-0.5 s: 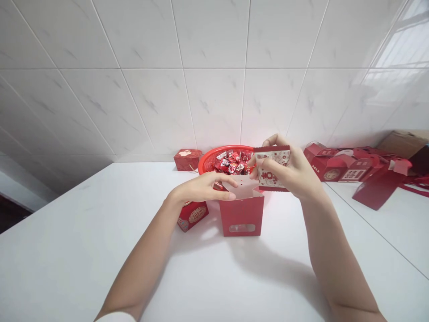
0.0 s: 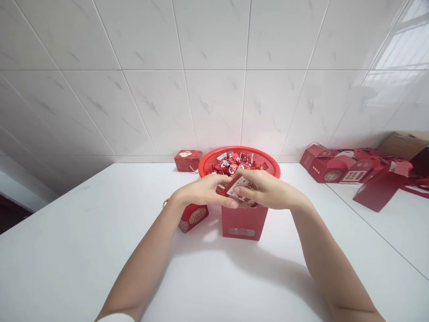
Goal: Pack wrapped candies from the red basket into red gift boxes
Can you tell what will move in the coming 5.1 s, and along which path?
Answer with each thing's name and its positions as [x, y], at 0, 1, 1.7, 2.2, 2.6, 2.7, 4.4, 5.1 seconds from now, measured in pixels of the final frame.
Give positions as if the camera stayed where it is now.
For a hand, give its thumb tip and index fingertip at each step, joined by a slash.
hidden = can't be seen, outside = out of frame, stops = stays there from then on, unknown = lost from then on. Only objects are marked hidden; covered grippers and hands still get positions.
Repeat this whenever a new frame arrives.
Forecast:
red paper gift bag with window: [244, 217] [244, 214] [231, 185] [235, 191] [243, 191] [245, 191] [393, 185] [393, 185]
left hand: [239, 205]/[242, 195] [236, 204]/[246, 193] [223, 162]/[221, 142] [226, 165]/[226, 162] [228, 173]/[231, 165] [228, 169]/[232, 164] [223, 169]/[224, 167] [199, 210]/[196, 196]
right hand: [235, 191]/[238, 193] [246, 190]/[241, 190] [247, 162]/[242, 154] [248, 156]/[245, 164] [249, 162]/[251, 164] [250, 160]/[251, 163] [358, 164]/[382, 152] [220, 296]/[211, 284]

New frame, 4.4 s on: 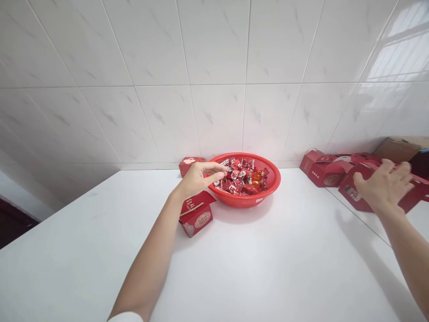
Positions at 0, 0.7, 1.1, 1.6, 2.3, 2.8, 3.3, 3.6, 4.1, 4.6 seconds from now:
red gift box with rope handles: [196, 214] [194, 220] [213, 227] [244, 192] [250, 193] [250, 192] [249, 188] [254, 187] [255, 190] [250, 190]
left hand: [228, 175]/[228, 173] [205, 214]/[201, 201] [222, 193]/[215, 207] [235, 201]/[221, 158] [244, 224]/[236, 165] [244, 223]/[234, 164] [242, 217]/[232, 161] [244, 231]/[234, 160] [222, 171]/[229, 181] [212, 172]/[222, 176]
right hand: [353, 168]/[375, 157] [227, 298]/[217, 286] [244, 237]/[244, 205] [249, 183]/[247, 167] [254, 185]/[252, 159] [265, 183]/[252, 158] [267, 178]/[248, 163] [264, 183]/[257, 159] [272, 178]/[257, 162] [276, 179]/[258, 163]

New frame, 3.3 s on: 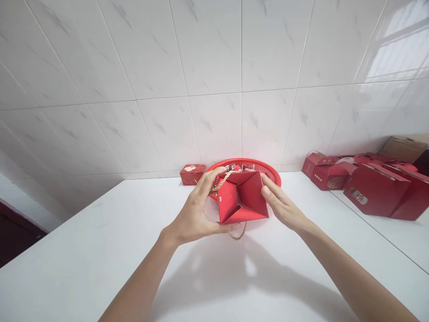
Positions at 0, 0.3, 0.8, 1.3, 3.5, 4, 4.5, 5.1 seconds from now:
red gift box with rope handles: [242, 197] [246, 196] [248, 199] [242, 199] [223, 217] [223, 223] [232, 214] [231, 227]
left hand: [240, 225]/[228, 169] [241, 240]/[229, 168] [218, 180]/[226, 189] [209, 181]/[220, 184] [183, 209]/[212, 204] unknown
right hand: [262, 185]/[244, 170] [259, 190]/[254, 166] [267, 185]/[254, 168] [270, 186]/[254, 169] [256, 197]/[244, 181] [260, 204]/[249, 168] [267, 192]/[246, 168] [271, 197]/[265, 202]

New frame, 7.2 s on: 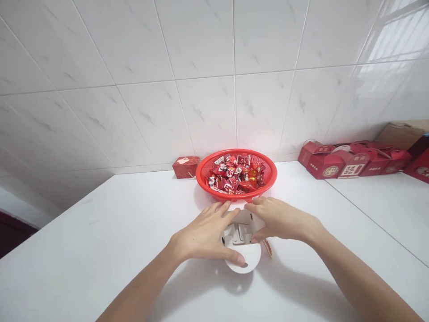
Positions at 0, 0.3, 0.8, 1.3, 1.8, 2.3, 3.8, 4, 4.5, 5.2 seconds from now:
handful of red and white wrapped candies: hidden hidden hidden [241, 170] [236, 163] [244, 160] [246, 164] [245, 165] [252, 163] [254, 164]
left hand: [242, 268]/[242, 209] [245, 252]/[241, 207] [236, 198]/[242, 185] [234, 187]/[239, 182] [237, 169]/[238, 154] [239, 168]/[239, 159] [239, 168]/[238, 162] [242, 173]/[243, 164] [242, 156]/[232, 168] [232, 171]/[233, 173]
right hand: [251, 241]/[244, 220] [250, 234]/[243, 210] [242, 164]/[241, 166] [242, 169]/[242, 169] [239, 164]/[243, 165] [246, 157]/[252, 159] [247, 164]/[248, 160] [245, 169]/[245, 158] [247, 159]/[247, 157] [248, 158]/[250, 157]

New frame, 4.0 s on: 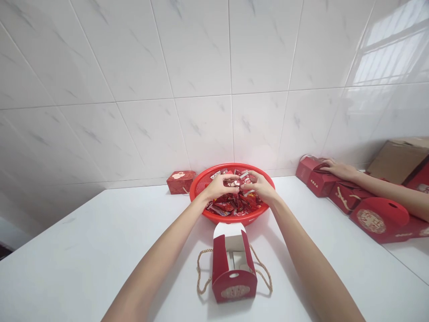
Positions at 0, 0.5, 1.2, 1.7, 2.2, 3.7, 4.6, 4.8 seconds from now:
handful of red and white wrapped candies: [242, 182] [249, 181] stops
left hand: [239, 191]/[240, 181] [238, 174]/[229, 185] [229, 188]/[231, 190] [228, 186]/[231, 183] [223, 183]/[227, 184] [230, 211]/[241, 198] [227, 188]/[234, 186] [230, 208]/[236, 206]
right hand: [242, 187]/[242, 176] [244, 177]/[244, 175] stops

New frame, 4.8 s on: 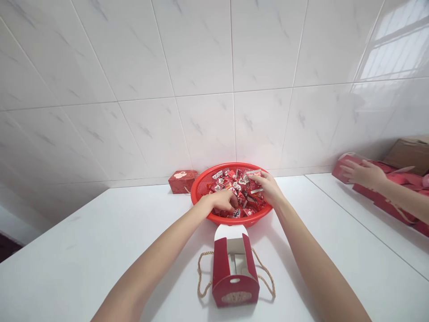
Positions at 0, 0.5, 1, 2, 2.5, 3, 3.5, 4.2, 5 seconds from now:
left hand: [232, 209]/[238, 206] [232, 219]/[237, 213] [238, 200]/[242, 191] [245, 186]/[242, 188] [240, 201]/[232, 205] [233, 198]/[241, 194] [238, 180]/[238, 175] [240, 178]/[238, 173] [251, 197]/[252, 197]
right hand: [247, 175]/[249, 175] [247, 176]/[250, 176] [247, 175]/[250, 175] [247, 175]/[249, 175] [248, 174]/[250, 174] [247, 174]/[250, 174] [246, 175]/[248, 175] [250, 172]/[253, 172] [257, 168]/[261, 169]

